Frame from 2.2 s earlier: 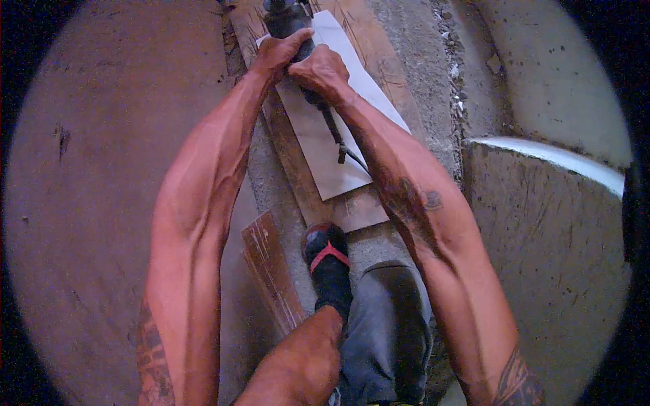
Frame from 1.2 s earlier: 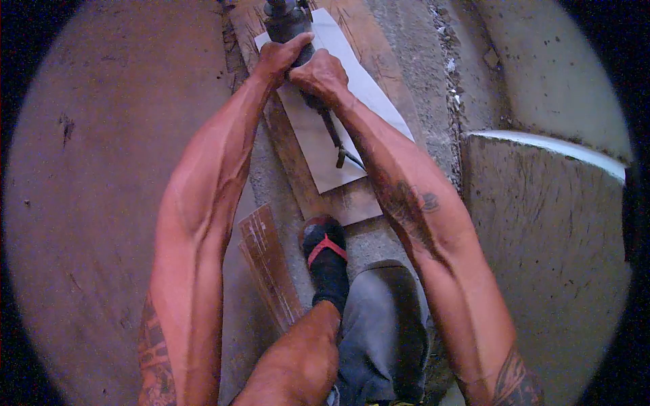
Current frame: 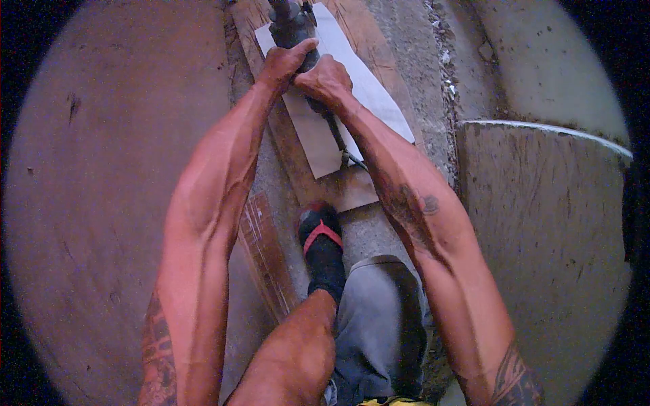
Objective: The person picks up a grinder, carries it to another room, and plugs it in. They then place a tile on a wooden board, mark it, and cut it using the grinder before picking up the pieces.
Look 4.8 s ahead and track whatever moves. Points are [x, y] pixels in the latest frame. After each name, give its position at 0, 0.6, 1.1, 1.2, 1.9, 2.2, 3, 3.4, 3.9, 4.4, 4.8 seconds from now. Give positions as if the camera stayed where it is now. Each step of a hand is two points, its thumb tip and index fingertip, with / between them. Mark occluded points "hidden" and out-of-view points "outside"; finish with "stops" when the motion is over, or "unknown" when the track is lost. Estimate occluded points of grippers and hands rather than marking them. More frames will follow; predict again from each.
dark angle grinder: [303, 56] [304, 63] [307, 68] [307, 69] [311, 77] [314, 80] [318, 91] [320, 95] [321, 97] [324, 101] [328, 111]
left hand: [314, 43]/[309, 48] [312, 51]/[313, 51] [319, 61]/[313, 62] [316, 57]/[316, 54] [328, 70]/[318, 77] [330, 75]/[321, 80] [335, 82]/[326, 93] [334, 87]/[328, 94] [338, 89]/[331, 100] [340, 93]/[334, 104] [346, 108]/[336, 116]
right hand: [301, 78]/[320, 74] [304, 89]/[323, 84] [306, 96]/[326, 88] [307, 97]/[326, 90] [311, 105]/[331, 98] [312, 109]/[333, 102] [317, 124]/[339, 112] [319, 129]/[340, 116] [320, 131]/[342, 120] [326, 135]/[346, 124] [329, 147]/[349, 135]

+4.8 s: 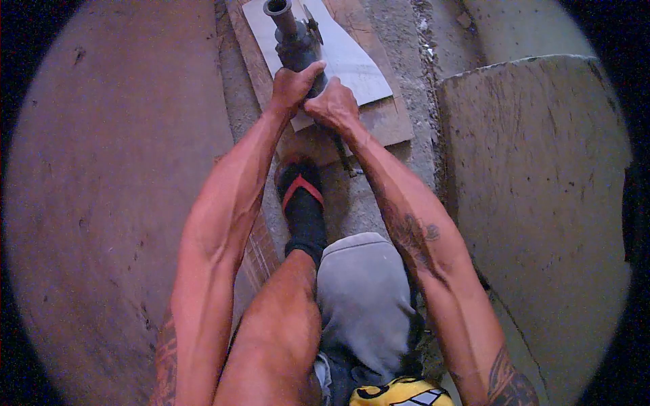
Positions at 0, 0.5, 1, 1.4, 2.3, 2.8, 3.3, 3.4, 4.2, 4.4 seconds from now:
dark angle grinder: [307, 69] [309, 75] [310, 76] [311, 76] [318, 97] [324, 113] [327, 121] [328, 124] [333, 140] [337, 148]
left hand: [323, 64]/[315, 74] [326, 70]/[317, 78] [327, 73]/[317, 80] [327, 73]/[317, 81] [336, 97]/[326, 98] [342, 114]/[331, 114] [345, 122]/[334, 121] [347, 123]/[336, 123] [353, 142]/[341, 140] [359, 152]/[346, 147]
right hand: [309, 102]/[329, 92] [314, 108]/[332, 98] [312, 111]/[332, 102] [311, 109]/[332, 102] [323, 131]/[338, 123] [329, 149]/[346, 137] [330, 157]/[346, 146] [331, 159]/[347, 147] [339, 177]/[356, 162] [342, 185]/[358, 172]

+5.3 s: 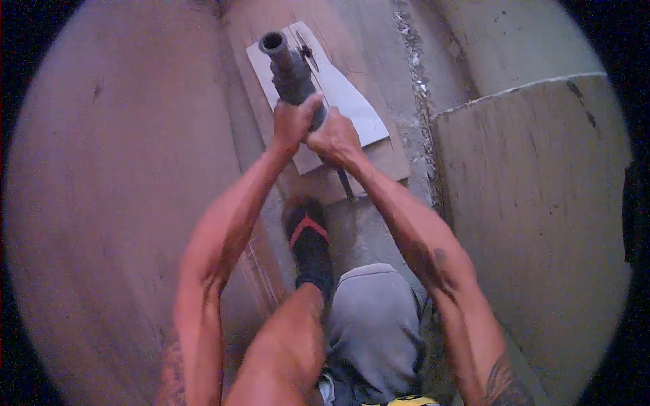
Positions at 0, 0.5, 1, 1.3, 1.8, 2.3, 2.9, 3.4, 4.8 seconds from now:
dark angle grinder: [302, 99] [276, 64] [273, 54] [273, 53] [273, 53] [275, 55] [280, 61] [285, 72] [296, 92]
left hand: [321, 93]/[315, 103] [288, 61]/[282, 69] [285, 50]/[280, 60] [285, 47]/[277, 59] [284, 49]/[277, 61] [286, 51]/[279, 64] [293, 55]/[285, 67] [298, 65]/[290, 77] [307, 82]/[302, 101]
right hand: [310, 132]/[326, 120] [280, 89]/[294, 87] [276, 76]/[290, 77] [275, 73]/[289, 75] [275, 72]/[286, 75] [276, 75]/[290, 80] [282, 81]/[295, 86] [286, 92]/[301, 96] [300, 117]/[313, 118]

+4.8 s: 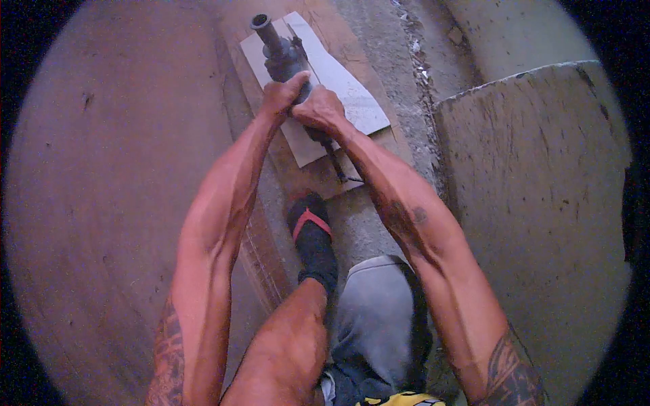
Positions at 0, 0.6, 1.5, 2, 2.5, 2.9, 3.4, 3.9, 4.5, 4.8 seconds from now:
dark angle grinder: [295, 80] [301, 94] [310, 113] [314, 123] [318, 134] [321, 138] [326, 147] [332, 157] [334, 167] [336, 172]
left hand: [307, 71]/[301, 89] [316, 89]/[308, 99] [325, 109]/[316, 117] [328, 120]/[320, 129] [334, 134]/[323, 138] [337, 140]/[326, 143] [341, 148]/[331, 150] [347, 161]/[336, 161] [350, 172]/[340, 171] [352, 177]/[342, 171]
right hand: [300, 108]/[313, 106] [304, 125]/[321, 119] [313, 145]/[330, 137] [317, 158]/[334, 146] [325, 170]/[338, 160] [329, 174]/[341, 165] [332, 184]/[345, 176] [336, 200]/[352, 183] [341, 211]/[358, 187] [339, 214]/[360, 194]

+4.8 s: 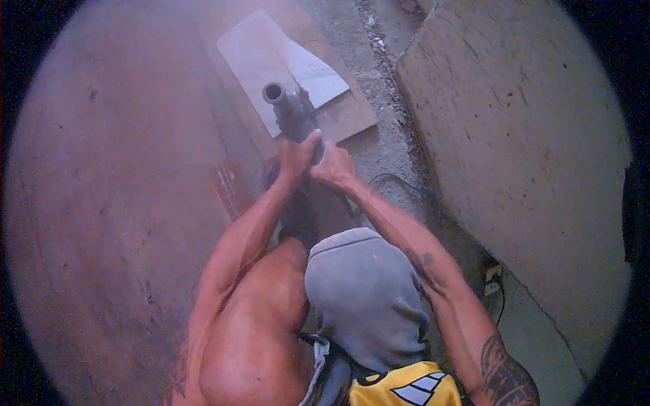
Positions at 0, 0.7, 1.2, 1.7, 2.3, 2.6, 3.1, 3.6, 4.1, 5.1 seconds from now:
dark angle grinder: [303, 131] [305, 132] [312, 122] [311, 120] [308, 92] [317, 76] [362, 17] [308, 20] [246, 40] [349, 15]
left hand: [317, 133]/[310, 131] [312, 130]/[307, 134] [324, 115]/[302, 110] [321, 113]/[308, 109] [316, 81]/[308, 91] [324, 62]/[321, 77] [289, 110]/[269, 106] [283, 50]/[258, 48] [251, 26]/[216, 34] [268, 123]/[243, 120]
right hand: [307, 167]/[328, 151] [311, 175]/[322, 160] [317, 169]/[333, 152] [316, 169]/[333, 152] [311, 144]/[325, 136] [322, 118]/[333, 115] [359, 45]/[380, 48] [322, 50]/[338, 54] [269, 59]/[271, 84] [350, 42]/[370, 41]

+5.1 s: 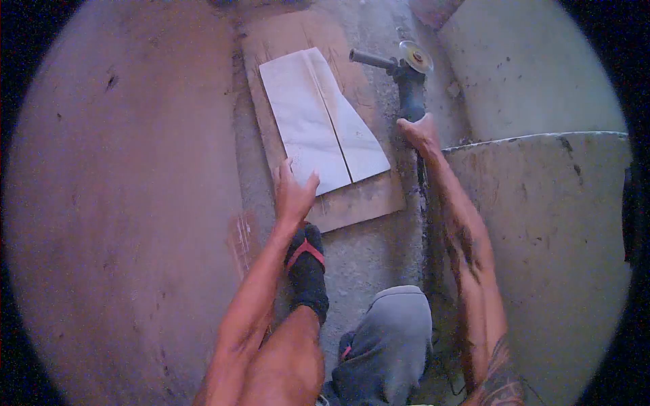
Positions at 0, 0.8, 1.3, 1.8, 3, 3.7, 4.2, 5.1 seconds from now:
large white marbled tile: [304, 120] [302, 128] [304, 127] [304, 127] [270, 144] [242, 111] [216, 151] hidden
tapered white tile offcut: [353, 132] [353, 132] [353, 132] [349, 133] [316, 64] hidden hidden hidden
left hand: [316, 173]/[290, 160] [317, 195]/[292, 178] [317, 195]/[292, 179] [318, 194]/[293, 183] [247, 190]/[250, 201] [211, 171]/[223, 183] [129, 237]/[144, 261] unknown
right hand: [402, 120]/[416, 123] [389, 112]/[412, 112] [392, 112]/[417, 115] [365, 169]/[385, 158] [343, 78]/[339, 82] [275, 147]/[281, 152] [382, 351]/[364, 352] unknown

